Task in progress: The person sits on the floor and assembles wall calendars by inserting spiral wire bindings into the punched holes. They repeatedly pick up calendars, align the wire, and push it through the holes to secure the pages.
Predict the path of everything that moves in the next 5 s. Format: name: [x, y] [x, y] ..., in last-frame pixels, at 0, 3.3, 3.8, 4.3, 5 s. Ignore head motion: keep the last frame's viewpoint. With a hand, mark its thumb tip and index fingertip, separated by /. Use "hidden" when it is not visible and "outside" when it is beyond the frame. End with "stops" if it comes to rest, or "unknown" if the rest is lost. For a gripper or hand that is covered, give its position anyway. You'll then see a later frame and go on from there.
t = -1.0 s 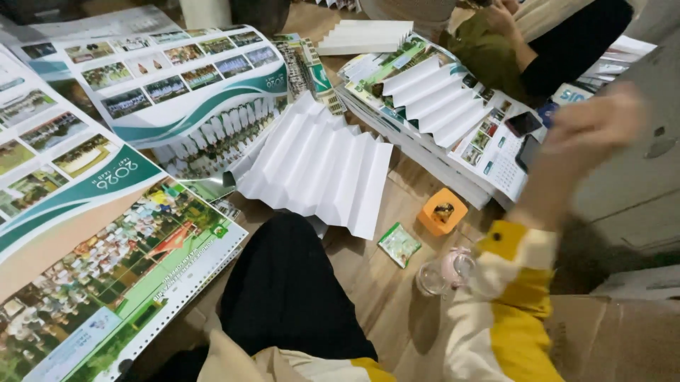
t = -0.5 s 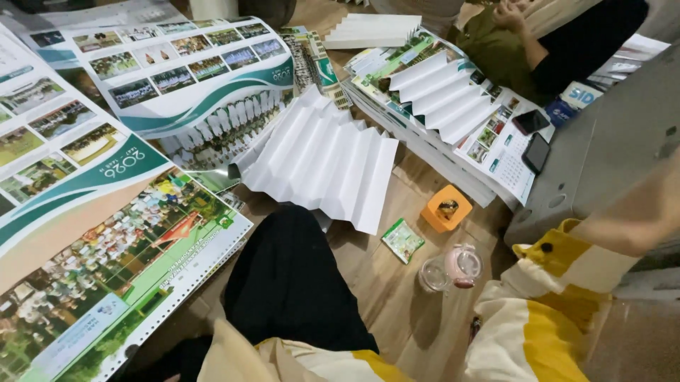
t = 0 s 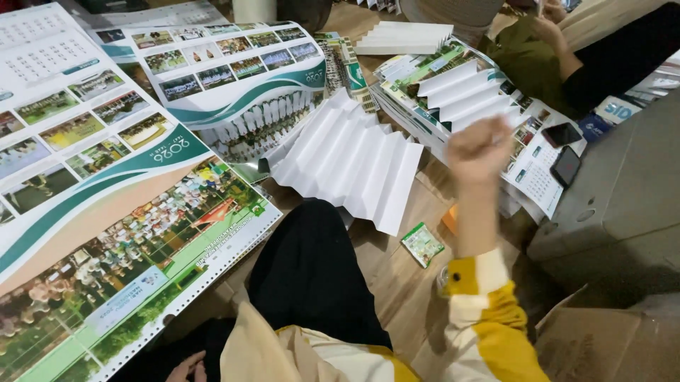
spiral binding wire: hidden [247, 238] [222, 293] [242, 284] [216, 296]
left hand: [202, 362]/[203, 349] [220, 301]/[219, 273] [207, 312]/[202, 305] [223, 300]/[223, 293] [220, 298]/[228, 292]
right hand: [498, 119]/[502, 139] [306, 184]/[301, 177] [276, 240]/[270, 231] [272, 249]/[264, 248] [245, 300]/[241, 303]

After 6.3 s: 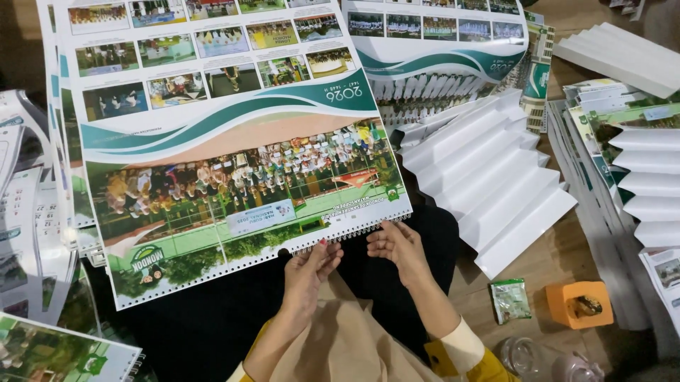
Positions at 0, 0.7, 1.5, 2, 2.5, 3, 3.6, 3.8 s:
2026 wall calendar with green cover: [225, 106] [228, 110] [224, 97] [223, 94] [222, 91] [248, 93] [241, 75] [235, 74]
spiral binding wire: [351, 236] [352, 236] [344, 240] [340, 227] [336, 217] [377, 201] [374, 182] [373, 182]
left hand: [322, 244]/[332, 244] [323, 241]/[327, 248] [292, 252]/[287, 254] unknown
right hand: [381, 222]/[378, 231] [382, 220]/[383, 221] [374, 226]/[375, 223] [396, 233]/[388, 227] [381, 215]/[376, 211] [398, 189]/[396, 193] [380, 176]/[378, 188] [384, 179]/[377, 196]

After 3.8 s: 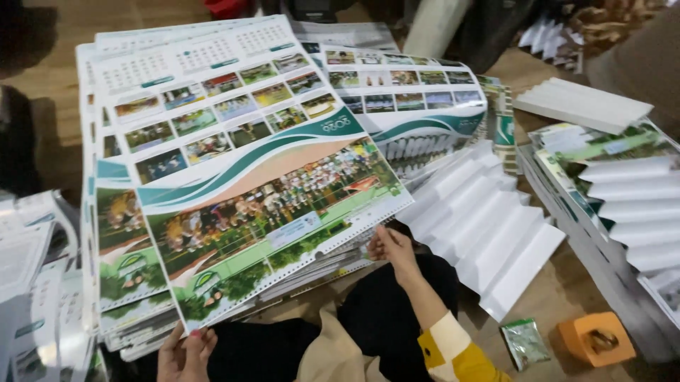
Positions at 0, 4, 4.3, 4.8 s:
2026 wall calendar with green cover: [239, 149] [255, 148] stops
right hand: [378, 226]/[374, 242] [469, 246]/[461, 248] [605, 235]/[602, 236] [617, 252]/[623, 252]

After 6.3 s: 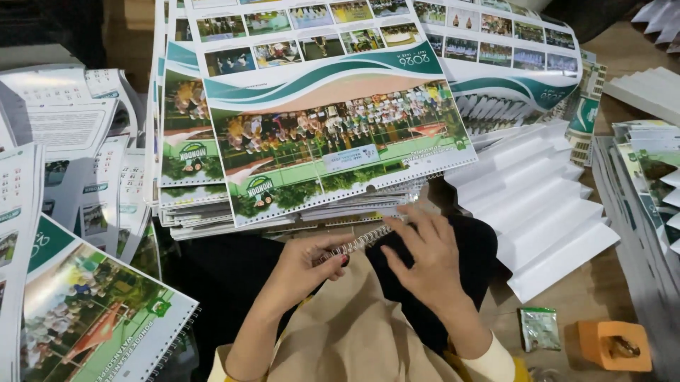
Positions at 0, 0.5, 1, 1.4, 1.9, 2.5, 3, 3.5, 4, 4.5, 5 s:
2026 wall calendar with green cover: [319, 69] [319, 69] [319, 69] [319, 69] [319, 69] [322, 68] [321, 67] [321, 67] [319, 68] [313, 76] [301, 78]
spiral binding wire: [427, 177] [427, 177] [427, 177] [427, 177] [427, 177] [430, 179] [432, 178] [431, 180] [430, 179] [425, 203] [396, 226]
spiral binding wire: [361, 241] [380, 244] [318, 237] [303, 223] [305, 217] [305, 215] [304, 218] [306, 218] [306, 216] [294, 237] [252, 244]
left hand: [345, 256]/[354, 235] [336, 283]/[325, 249] [295, 246]/[293, 243] [274, 232]/[273, 235] [273, 223]/[271, 230] [272, 223]/[273, 230] [273, 225]/[269, 228] [268, 225]/[267, 229] [251, 223]/[244, 227] [309, 233]/[314, 239] [277, 230]/[284, 234]
right hand: [385, 241]/[386, 218] [365, 253]/[362, 244] [337, 230]/[327, 225] [340, 209]/[332, 213] [336, 201]/[333, 211] [334, 201]/[332, 212] [334, 201]/[343, 213] [339, 197]/[344, 207] [349, 193]/[359, 200] [338, 238]/[342, 247] [456, 208]/[439, 204]

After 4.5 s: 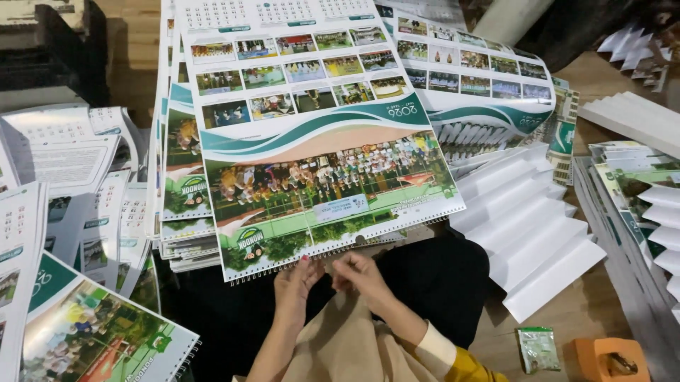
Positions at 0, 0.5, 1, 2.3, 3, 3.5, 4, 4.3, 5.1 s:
2026 wall calendar with green cover: [306, 111] [294, 113] [282, 114] hidden hidden hidden hidden hidden hidden
2026 wall calendar with green cover: [185, 117] [185, 117] [185, 117] [185, 117] [185, 117] [185, 117] [278, 83] stops
spiral binding wire: [416, 226] [390, 249] [347, 258] hidden hidden hidden hidden hidden hidden
spiral binding wire: [291, 264] [250, 273] [170, 240] hidden hidden hidden hidden hidden hidden
left hand: [306, 260]/[311, 266] [275, 258]/[282, 261] [258, 232]/[252, 252] unknown
right hand: [334, 264]/[338, 273] [446, 230]/[430, 226] [383, 255]/[372, 265] [343, 295]/[343, 288] [419, 217]/[430, 197] [420, 200]/[424, 186] [429, 190]/[426, 178] [421, 195]/[423, 184] [421, 190]/[419, 184]

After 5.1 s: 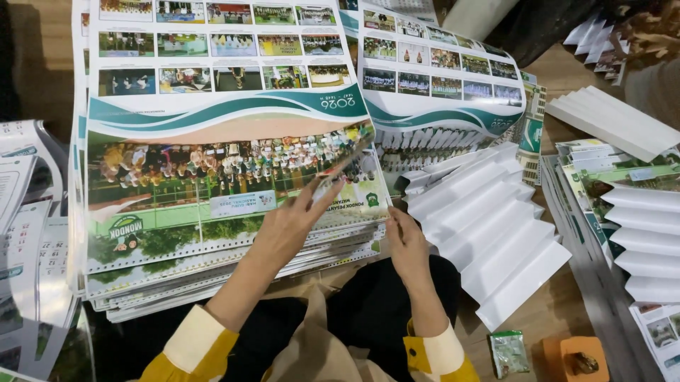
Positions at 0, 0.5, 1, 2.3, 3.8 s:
left hand: [305, 206]/[341, 185] [325, 234]/[330, 212] [253, 174]/[261, 174] [321, 197]/[331, 190] [339, 213]/[344, 197]
right hand: [391, 218]/[390, 208] [396, 209]/[392, 191] [382, 218]/[383, 206] [398, 200]/[384, 190] [400, 190]/[393, 187]

